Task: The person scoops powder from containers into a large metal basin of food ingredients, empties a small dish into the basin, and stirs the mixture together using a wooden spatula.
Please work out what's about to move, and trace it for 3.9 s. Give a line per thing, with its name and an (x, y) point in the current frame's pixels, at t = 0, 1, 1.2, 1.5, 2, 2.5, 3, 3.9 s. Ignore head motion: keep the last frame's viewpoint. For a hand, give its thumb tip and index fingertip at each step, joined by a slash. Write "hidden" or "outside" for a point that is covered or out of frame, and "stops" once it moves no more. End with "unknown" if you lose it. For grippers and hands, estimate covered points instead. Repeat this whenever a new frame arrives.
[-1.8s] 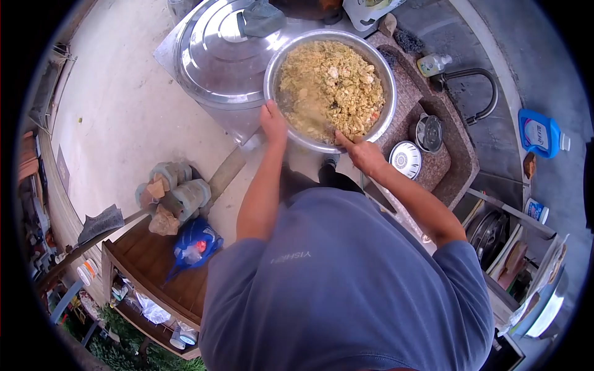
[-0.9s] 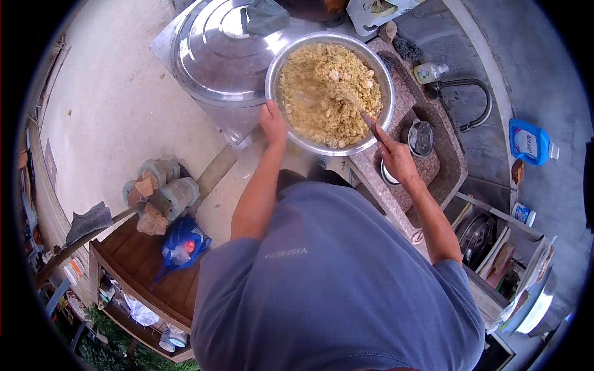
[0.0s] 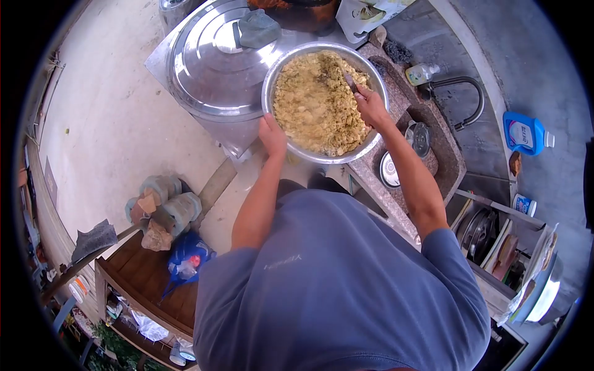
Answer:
wooden-handled spatula: (349, 81) (350, 104) (362, 89) (342, 102) (384, 92) (350, 107) (361, 107) (383, 117)
right hand: (356, 100)/(355, 92) (368, 119)/(362, 109) (377, 108)/(372, 97) (358, 120)/(353, 106) (401, 108)/(396, 96) (362, 112)/(357, 116) (383, 128)/(373, 110) (396, 131)/(394, 120)

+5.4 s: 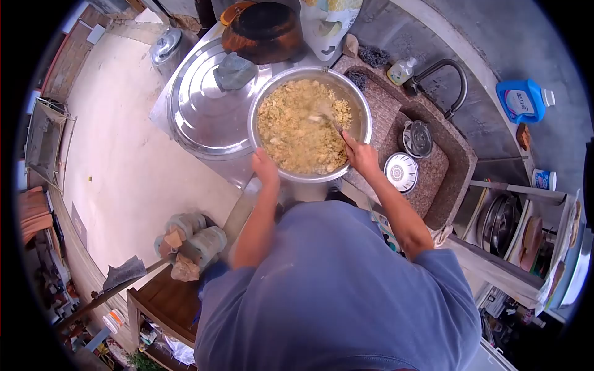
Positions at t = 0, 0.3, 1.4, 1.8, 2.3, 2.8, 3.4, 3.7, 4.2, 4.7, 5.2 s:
wooden-handled spatula: (336, 125) (348, 125) (355, 158) (324, 129) (346, 163) (347, 136) (348, 139) (310, 102) (342, 137) (312, 123) (292, 108)
right hand: (348, 152)/(344, 134) (364, 150)/(357, 132) (387, 182)/(375, 165) (337, 152)/(332, 136) (364, 188)/(356, 170) (363, 161)/(357, 143) (383, 156)/(363, 144) (333, 118)/(318, 103) (368, 156)/(357, 141) (329, 139)/(322, 126) (304, 122)/(301, 110)

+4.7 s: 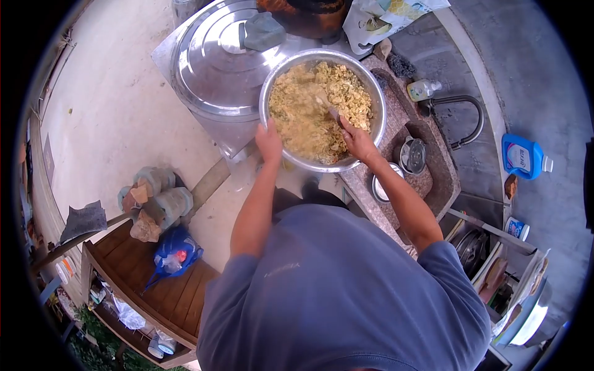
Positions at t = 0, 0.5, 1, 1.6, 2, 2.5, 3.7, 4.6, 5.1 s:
wooden-handled spatula: (332, 111) (318, 89) (369, 122) (341, 129) (338, 143) (372, 155) (352, 141) (357, 120) (343, 135)
right hand: (344, 132)/(340, 117) (326, 108)/(326, 94) (386, 145)/(382, 128) (358, 155)/(354, 135) (350, 171)/(348, 152) (384, 189)/(381, 169) (376, 169)/(365, 150) (382, 146)/(370, 125) (366, 158)/(356, 139)

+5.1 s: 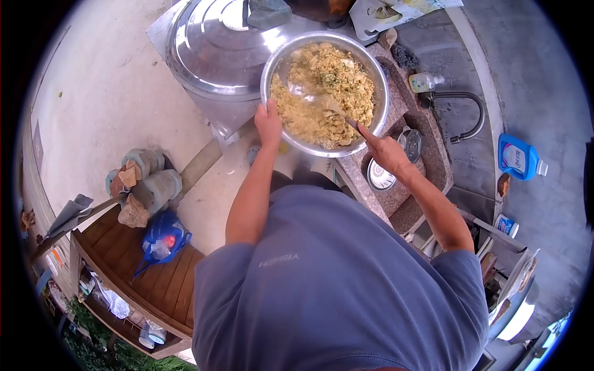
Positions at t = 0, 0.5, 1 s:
wooden-handled spatula: (347, 120) (333, 86) (377, 128)
right hand: (370, 145)/(361, 125) (339, 109)/(340, 92) (391, 170)/(391, 146)

